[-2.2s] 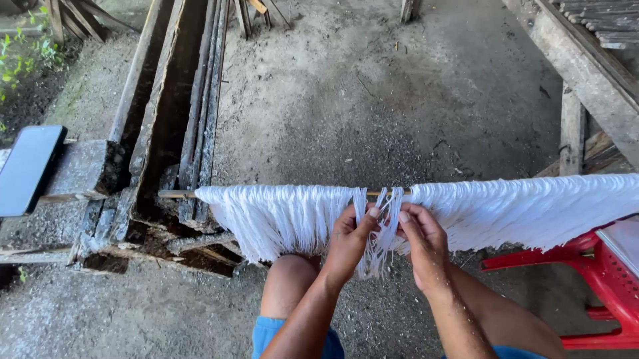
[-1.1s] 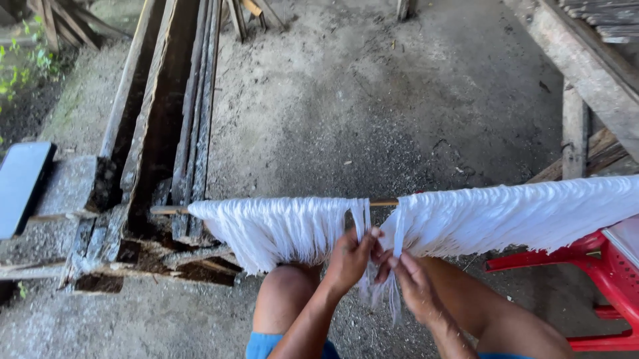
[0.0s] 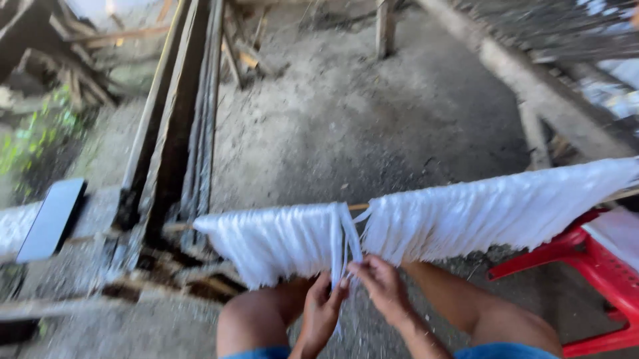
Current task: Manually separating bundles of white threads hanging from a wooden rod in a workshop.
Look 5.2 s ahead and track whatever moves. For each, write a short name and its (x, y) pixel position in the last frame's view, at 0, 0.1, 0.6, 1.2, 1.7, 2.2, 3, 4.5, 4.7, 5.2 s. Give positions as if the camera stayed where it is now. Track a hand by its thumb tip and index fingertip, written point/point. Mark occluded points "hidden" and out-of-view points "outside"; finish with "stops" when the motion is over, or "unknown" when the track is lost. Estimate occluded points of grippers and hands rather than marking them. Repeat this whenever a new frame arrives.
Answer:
small bunch of white threads: (342, 254) (341, 254) (338, 256) (347, 257) (345, 257) (348, 255) (341, 250) (354, 251) (355, 248) (338, 282)
left hand: (343, 280)/(347, 287) (341, 279)/(348, 285) (340, 288)/(347, 287) (353, 298)/(360, 298) (357, 311)/(363, 307) (345, 287)/(344, 283) (335, 291)/(333, 295) (347, 296)/(347, 302) (307, 278)/(314, 282) (340, 226)/(339, 220)
right hand: (353, 266)/(353, 273) (359, 267)/(357, 271) (362, 263)/(361, 272) (371, 304)/(364, 302) (344, 277)/(343, 274) (352, 275)/(354, 273) (357, 267)/(349, 272) (350, 276)/(338, 272) (348, 277)/(347, 291) (363, 316)/(362, 323)

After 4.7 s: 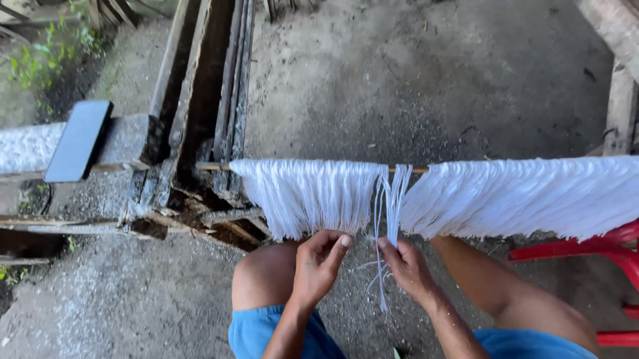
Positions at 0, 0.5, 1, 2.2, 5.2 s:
small bunch of white threads: (392, 214) (369, 246) hidden hidden hidden
left hand: (347, 240)/(350, 245) (387, 190)/(384, 183) (388, 183)/(358, 152) (402, 177)/(393, 162) (398, 171)/(399, 171)
right hand: (381, 243)/(377, 257) (386, 282)/(383, 287) (405, 312)/(401, 305) outside unknown

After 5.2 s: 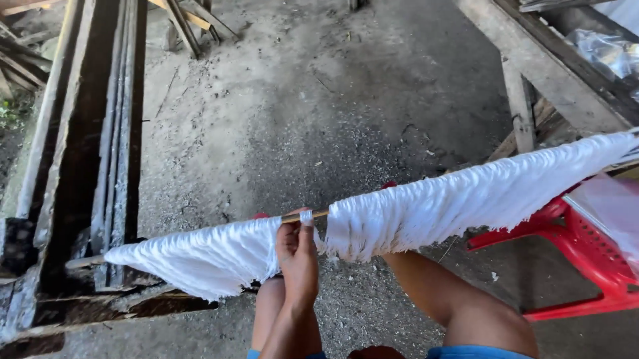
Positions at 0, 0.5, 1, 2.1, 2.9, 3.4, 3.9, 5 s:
small bunch of white threads: (309, 223) (302, 222) (303, 223) (310, 250) (306, 242) (312, 240) (313, 262) (314, 273)
left hand: (307, 221)/(310, 219) (307, 220)/(313, 226) (310, 219)/(312, 226) (312, 231)/(317, 226) (319, 233)/(318, 235) (322, 230)/(327, 232) (310, 257)/(321, 260) (306, 289)/(305, 300)

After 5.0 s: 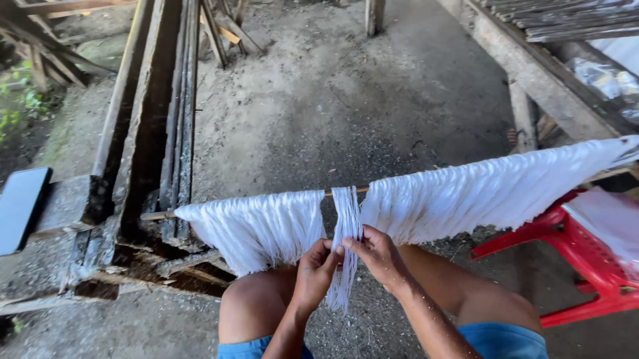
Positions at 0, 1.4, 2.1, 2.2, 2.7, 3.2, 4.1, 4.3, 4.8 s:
small bunch of white threads: (346, 237) (359, 239) (366, 235) (363, 235) (358, 254) (350, 252) (344, 246) (343, 247) (338, 253)
left hand: (341, 249)/(339, 260) (333, 256)/(336, 264) (333, 263)/(335, 268) (331, 268)/(332, 274) (335, 309)/(333, 311) (362, 266)/(361, 266) (346, 279)/(346, 277) (348, 283)/(345, 280) (347, 285)/(349, 279)
right hand: (346, 241)/(347, 242) (357, 250)/(352, 252) (365, 252)/(363, 254) (362, 250)/(359, 253) (359, 283)/(344, 286) (378, 301)/(371, 286) (359, 270)/(357, 267) (361, 273)/(358, 269) (385, 269)/(377, 271)

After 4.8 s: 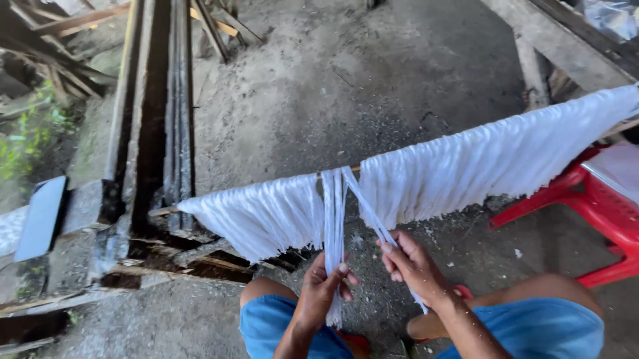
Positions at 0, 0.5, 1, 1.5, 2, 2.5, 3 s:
small bunch of white threads: (335, 234) (349, 229) (340, 228) (328, 215) (347, 222) (337, 227) (351, 226)
left hand: (346, 264)/(349, 258) (364, 253)/(365, 257) (352, 260)/(351, 266) (337, 259)/(341, 251) (363, 254)/(363, 255) (348, 257)/(349, 253) (365, 247)/(365, 244)
right hand: (382, 246)/(375, 249) (373, 271)/(368, 268) (369, 269)/(370, 267) (374, 268)/(379, 273) (373, 254)/(371, 253) (374, 243)/(372, 251) (379, 293)/(373, 288)

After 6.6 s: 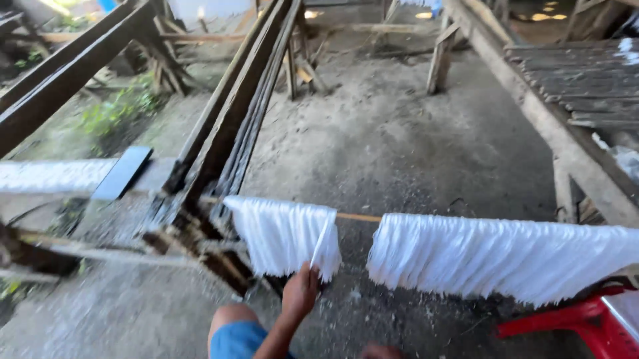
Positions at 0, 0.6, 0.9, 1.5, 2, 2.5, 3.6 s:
small bunch of white threads: hidden hidden hidden (379, 236) (367, 246) (365, 283) (371, 280)
left hand: (316, 270)/(315, 273) (343, 225)/(352, 214) (305, 219)/(312, 214) (377, 237)/(377, 236) (373, 234)/(368, 238) (374, 279)/(381, 282) (373, 295)/(373, 295)
right hand: (367, 346)/(363, 349) (459, 240)/(471, 230) (458, 242)/(469, 234) (456, 246)/(468, 235) (455, 245)/(467, 237) (451, 247)/(457, 243) (378, 341)/(374, 344)

